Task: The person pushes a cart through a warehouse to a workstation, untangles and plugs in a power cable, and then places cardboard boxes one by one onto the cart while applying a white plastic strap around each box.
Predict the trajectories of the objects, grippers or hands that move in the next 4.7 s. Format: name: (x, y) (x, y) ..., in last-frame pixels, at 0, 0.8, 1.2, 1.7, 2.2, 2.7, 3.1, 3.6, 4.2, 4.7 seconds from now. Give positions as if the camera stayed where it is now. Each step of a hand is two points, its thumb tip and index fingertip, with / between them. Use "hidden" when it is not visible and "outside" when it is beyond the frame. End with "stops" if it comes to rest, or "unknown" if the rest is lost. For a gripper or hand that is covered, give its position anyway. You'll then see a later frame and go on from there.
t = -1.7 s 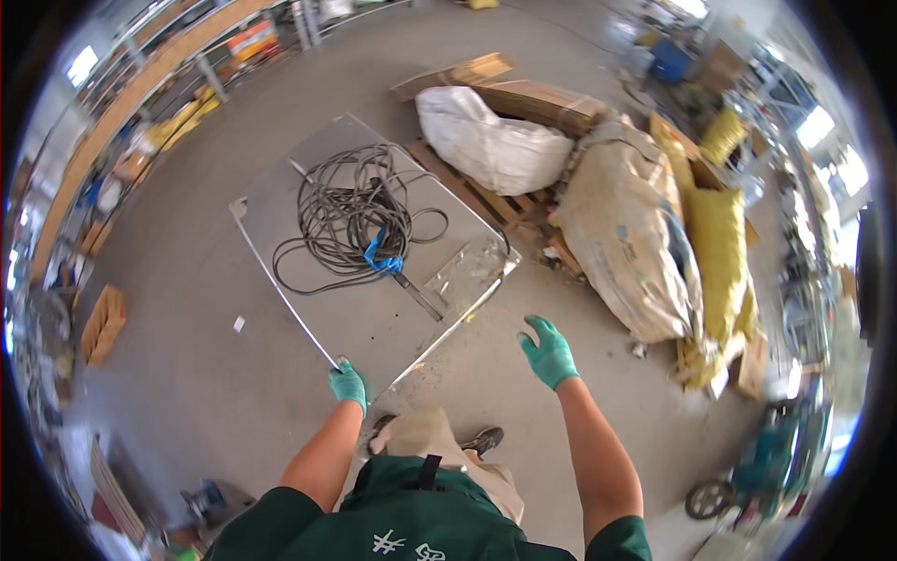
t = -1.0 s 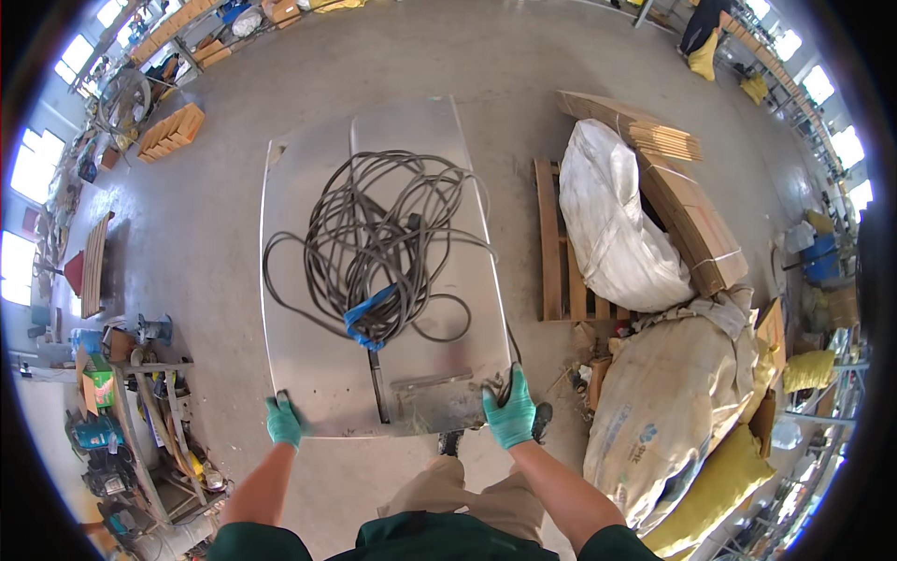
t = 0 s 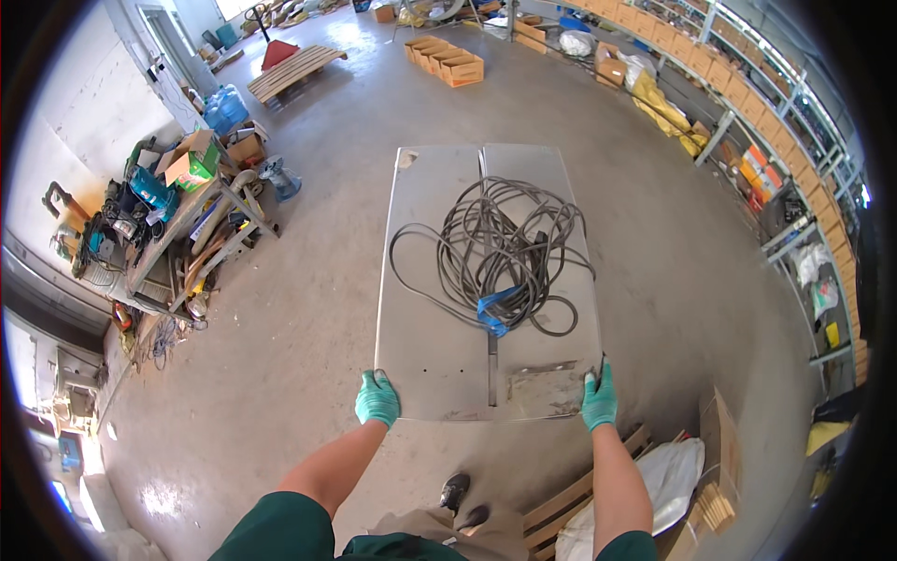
steel-topped wheeled strapping machine: (488, 280) (507, 64) (474, 18) outside outside outside outside outside outside outside
left hand: (381, 368)/(376, 373) (472, 95)/(470, 103) (454, 35)/(452, 41) (430, 8)/(429, 13) outside outside outside outside stops
right hand: (591, 373)/(607, 357) (571, 85)/(574, 82) (522, 27)/(524, 26) outside outside outside outside outside outside outside

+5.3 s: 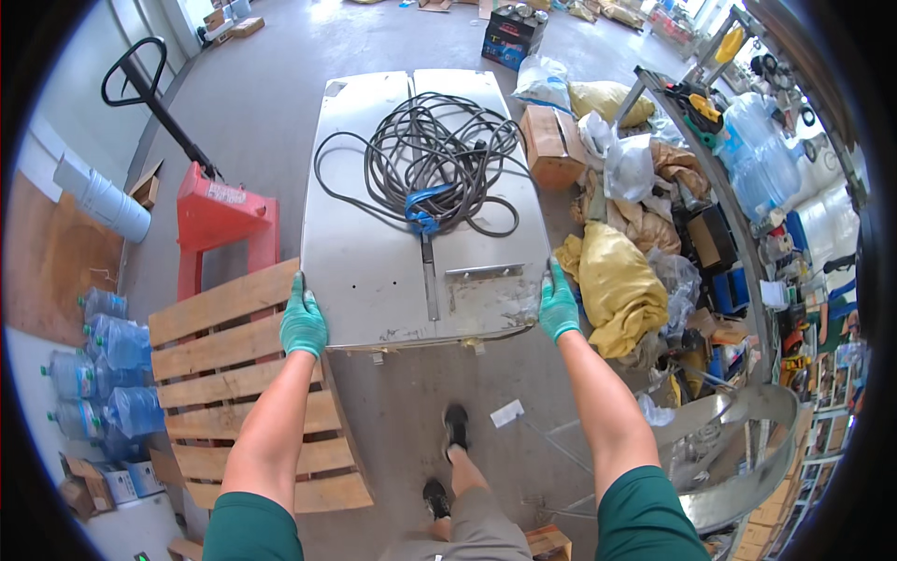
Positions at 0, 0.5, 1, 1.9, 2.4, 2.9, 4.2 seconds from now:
steel-topped wheeled strapping machine: (422, 205) (382, 12) outside outside outside outside outside
left hand: (310, 287)/(298, 267) (315, 46)/(309, 46) outside outside outside outside outside
right hand: (547, 274)/(556, 254) (446, 35)/(455, 29) outside outside outside outside outside

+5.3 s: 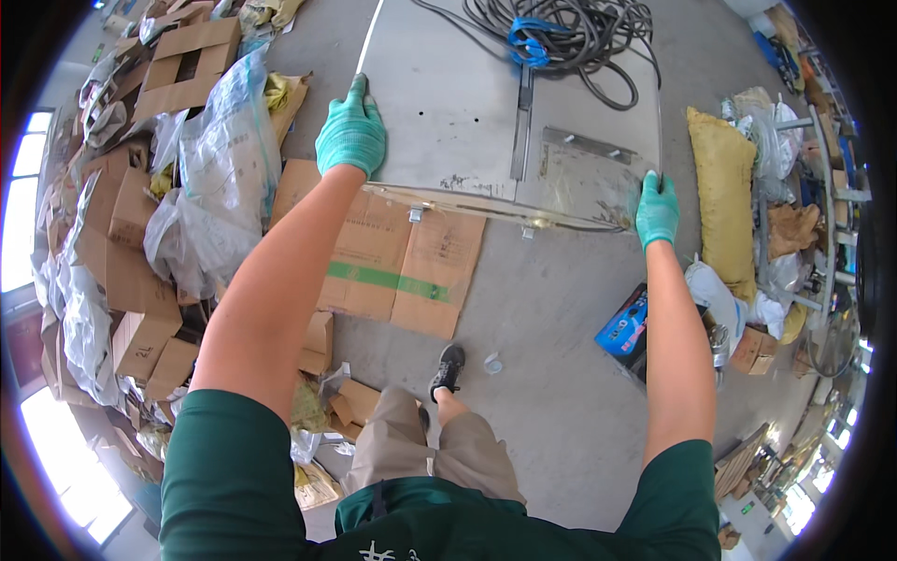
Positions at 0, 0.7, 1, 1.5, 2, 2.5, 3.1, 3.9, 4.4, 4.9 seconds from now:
steel-topped wheeled strapping machine: (521, 77) outside hidden hidden hidden hidden hidden hidden hidden hidden
left hand: (371, 96)/(363, 77) outside unknown
right hand: (651, 167)/(658, 171) outside unknown

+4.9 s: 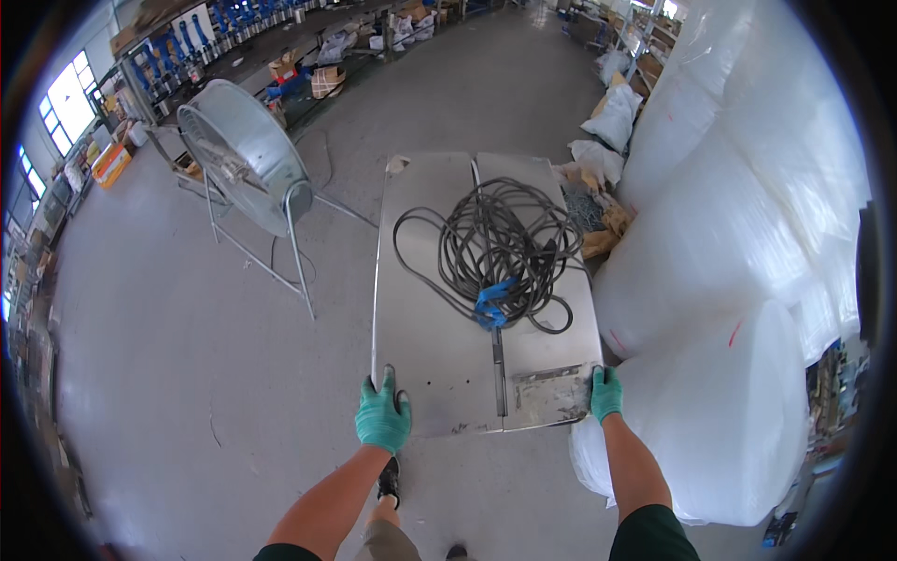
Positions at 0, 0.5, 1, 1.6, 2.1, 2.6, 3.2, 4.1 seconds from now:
steel-topped wheeled strapping machine: (485, 292) (480, 145) (474, 77) (484, 41) (491, 23) (499, 13) (507, 4) outside
left hand: (402, 390)/(388, 361) (406, 188)/(400, 172) (418, 97)/(415, 89) (444, 50)/(441, 47) (457, 27)/(455, 25) (470, 14)/(468, 13) (483, 5)/(482, 3) outside
right hand: (598, 360)/(598, 363) (569, 208)/(573, 220) (536, 117)/(541, 127) (531, 68)/(535, 76) (527, 43)/(530, 50) (527, 29)/(529, 34) (531, 17)/(533, 21) (537, 8)/(539, 12)

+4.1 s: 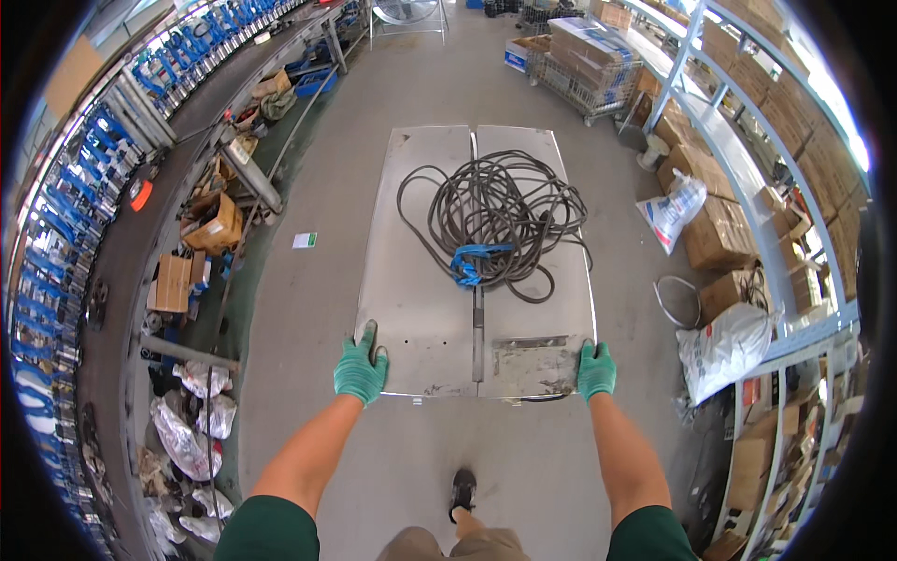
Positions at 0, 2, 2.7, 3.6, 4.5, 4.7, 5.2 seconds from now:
steel-topped wheeled strapping machine: (476, 259) (468, 32) (477, 16) (495, 18) (482, 1) stops
thin yellowish cord: hidden (407, 27) (407, 27) (407, 27) (440, 21) outside outside
left hand: (383, 348)/(371, 320) (425, 19)/(423, 16) (434, 1)/outside outside/(448, 0) (440, 16)/(440, 18) outside outside
right hand: (589, 338)/(593, 345) (503, 22)/(507, 28) (497, 7)/(500, 12) outside outside outside outside

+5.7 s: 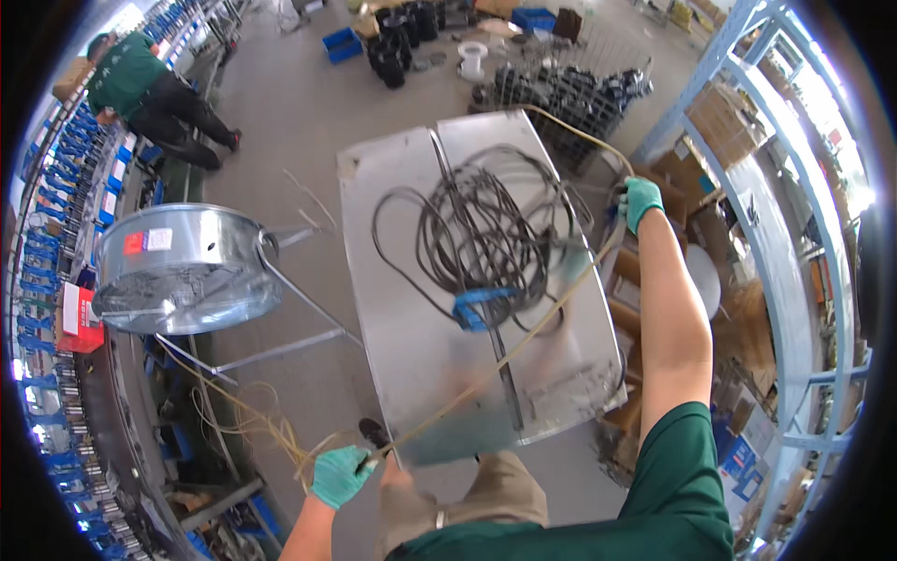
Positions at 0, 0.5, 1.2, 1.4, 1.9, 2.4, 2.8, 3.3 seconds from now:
steel-topped wheeled strapping machine: (474, 292) (474, 292) (493, 290) (464, 284) (417, 216) (398, 170) (365, 154) (359, 113)
thin yellowish cord: (510, 356) (545, 432) (510, 418) (485, 400) (423, 352) stops
left hand: (374, 462)/(365, 457) (476, 466)/(473, 462) (402, 440)/(406, 430) (393, 424)/(374, 416) (357, 334)/(333, 332) (326, 248)/(305, 249) (299, 219)/(283, 223) (322, 179)/(300, 184)
right hand: (621, 177)/(620, 179) (625, 332)/(628, 314) (620, 352)/(628, 335) (605, 352)/(611, 336) (567, 238)/(570, 224) (521, 151)/(523, 148) (479, 108)/(480, 107) (466, 75)/(466, 74)

